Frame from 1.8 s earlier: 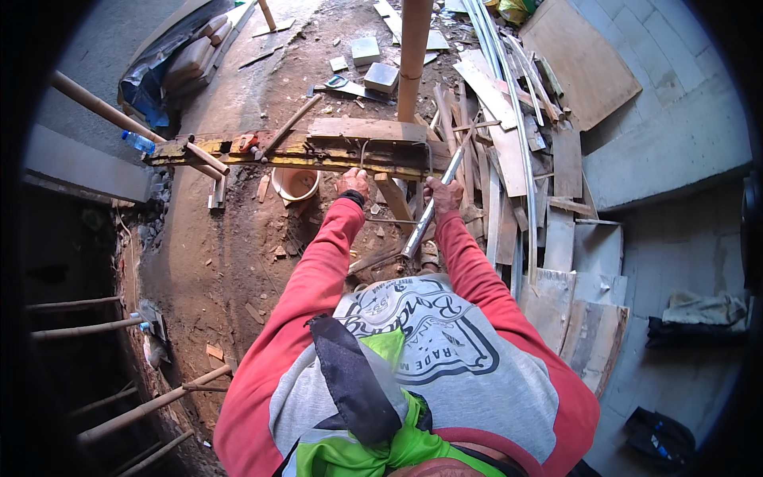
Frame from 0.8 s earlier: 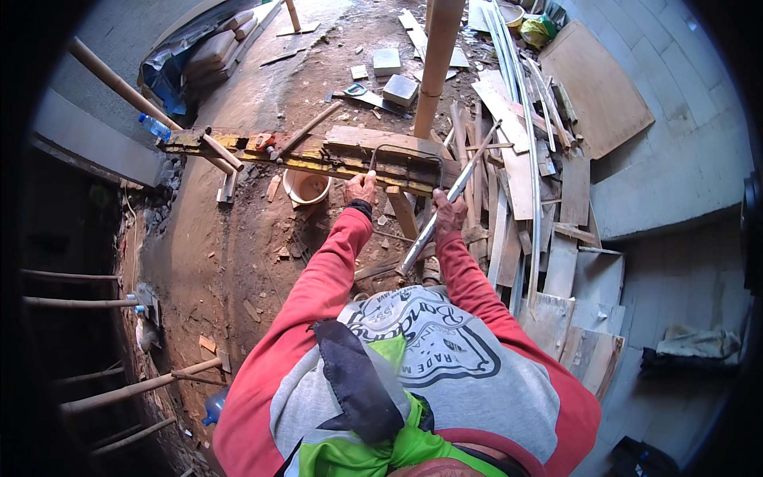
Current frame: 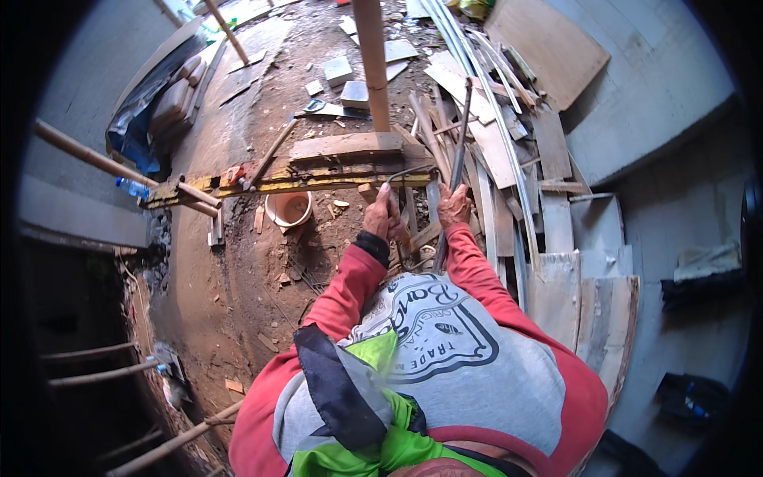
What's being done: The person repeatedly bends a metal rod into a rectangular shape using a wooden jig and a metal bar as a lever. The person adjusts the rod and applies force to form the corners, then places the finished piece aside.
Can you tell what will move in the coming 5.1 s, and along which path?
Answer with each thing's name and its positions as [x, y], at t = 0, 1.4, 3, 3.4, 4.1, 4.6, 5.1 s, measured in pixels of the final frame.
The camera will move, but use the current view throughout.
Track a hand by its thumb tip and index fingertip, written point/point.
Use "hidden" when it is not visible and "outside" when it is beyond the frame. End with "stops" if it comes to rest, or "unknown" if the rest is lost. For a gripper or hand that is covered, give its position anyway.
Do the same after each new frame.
metal bending lever bar: [457, 173] [449, 179] hidden [450, 334] [425, 333] [437, 317] [427, 336]
rectangular bent metal rod: [411, 209] [404, 211] [315, 322] stops
long thin metal rod: hidden hidden [324, 316] [324, 316] [324, 316] [323, 315] [307, 335]
left hand: [383, 184]/[388, 214] [369, 185]/[367, 169] [294, 347]/[293, 344] [320, 340]/[319, 336] [368, 348]/[367, 347] [359, 332]/[356, 332] [365, 370]/[365, 371]
right hand: [441, 184]/[456, 192] [435, 196]/[448, 200] [474, 366]/[481, 372] [454, 351]/[461, 351] [438, 362]/[445, 361] [449, 355]/[457, 351] [446, 363]/[452, 364]

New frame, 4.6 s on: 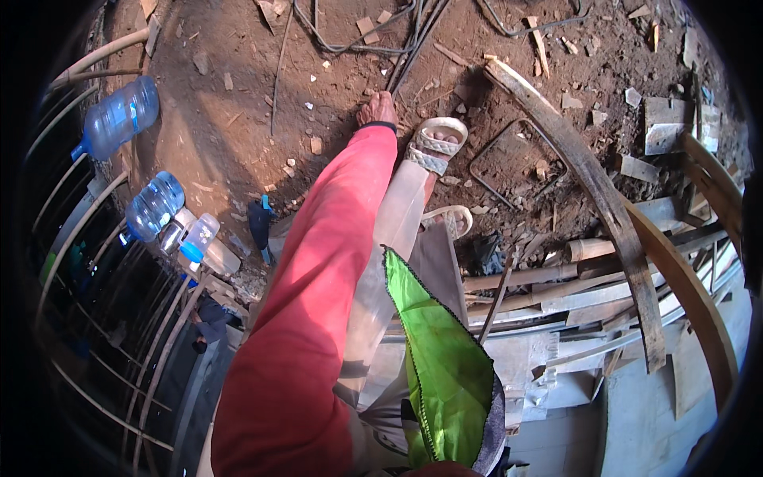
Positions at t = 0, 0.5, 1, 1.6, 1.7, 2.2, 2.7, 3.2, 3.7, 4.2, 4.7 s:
metal bending lever bar: [495, 308] [464, 349] [477, 450] outside outside outside hidden hidden hidden hidden hidden
long thin metal rod: [414, 45] outside hidden hidden hidden hidden hidden hidden hidden hidden hidden
left hand: [389, 106]/[384, 100] [318, 232]/[315, 228] [169, 361]/[163, 350] unknown
right hand: [439, 386]/[448, 385] [427, 403]/[427, 403] [466, 452]/[467, 447] outside outside outside unknown

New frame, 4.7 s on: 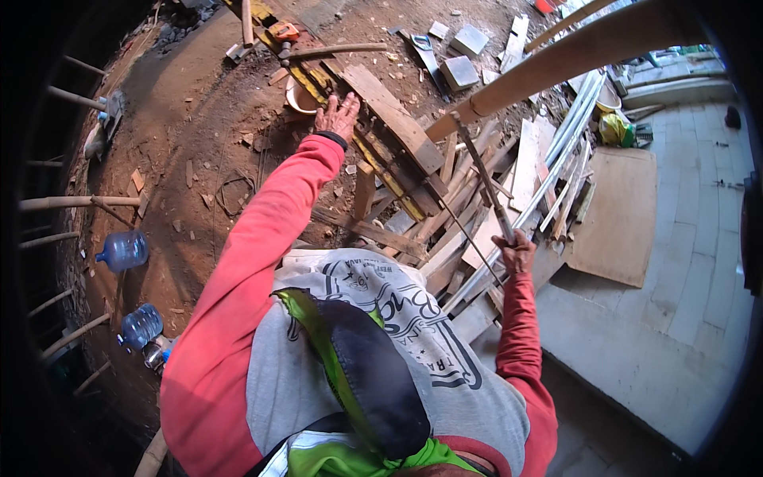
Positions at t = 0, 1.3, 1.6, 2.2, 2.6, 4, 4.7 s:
metal bending lever bar: [490, 191] [503, 175] [503, 182] [499, 197] [494, 237] [460, 290] [572, 341]
long thin metal rod: [423, 181] [417, 181] [414, 182] [413, 182] [419, 187] [417, 208] [512, 147]
left hand: [342, 122]/[356, 101] [343, 125]/[350, 104] [334, 133]/[349, 105] [332, 127]/[348, 103] [344, 120]/[355, 100] [356, 252]/[355, 255] [325, 246]/[350, 234]
right hand: [496, 238]/[506, 237] [526, 174]/[529, 168] [524, 177]/[530, 174] [536, 185]/[539, 186] [527, 255]/[528, 251] [468, 330]/[472, 333] [506, 326]/[507, 323]

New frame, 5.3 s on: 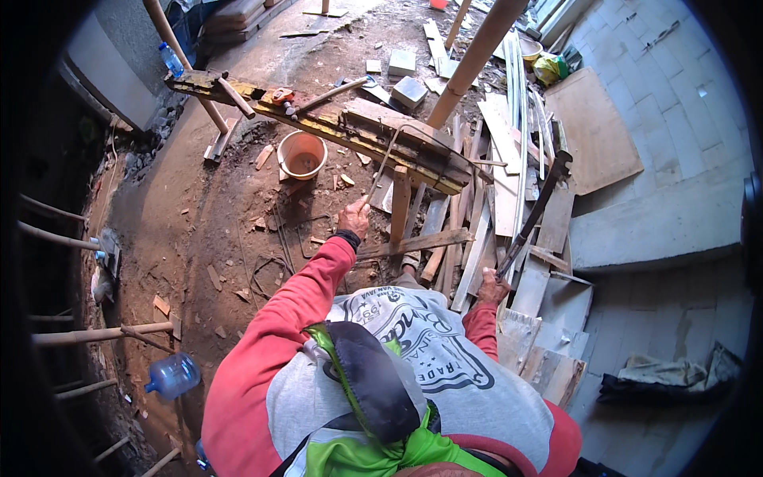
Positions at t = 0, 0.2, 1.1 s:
metal bending lever bar: [532, 218] [526, 212] [529, 180]
long thin metal rod: [405, 125] [400, 133] [387, 145]
left hand: [365, 206]/[365, 195] [360, 217]/[361, 205] [349, 228]/[349, 215]
right hand: [486, 269]/[486, 271] [486, 268]/[487, 269] [566, 175]/[562, 171]

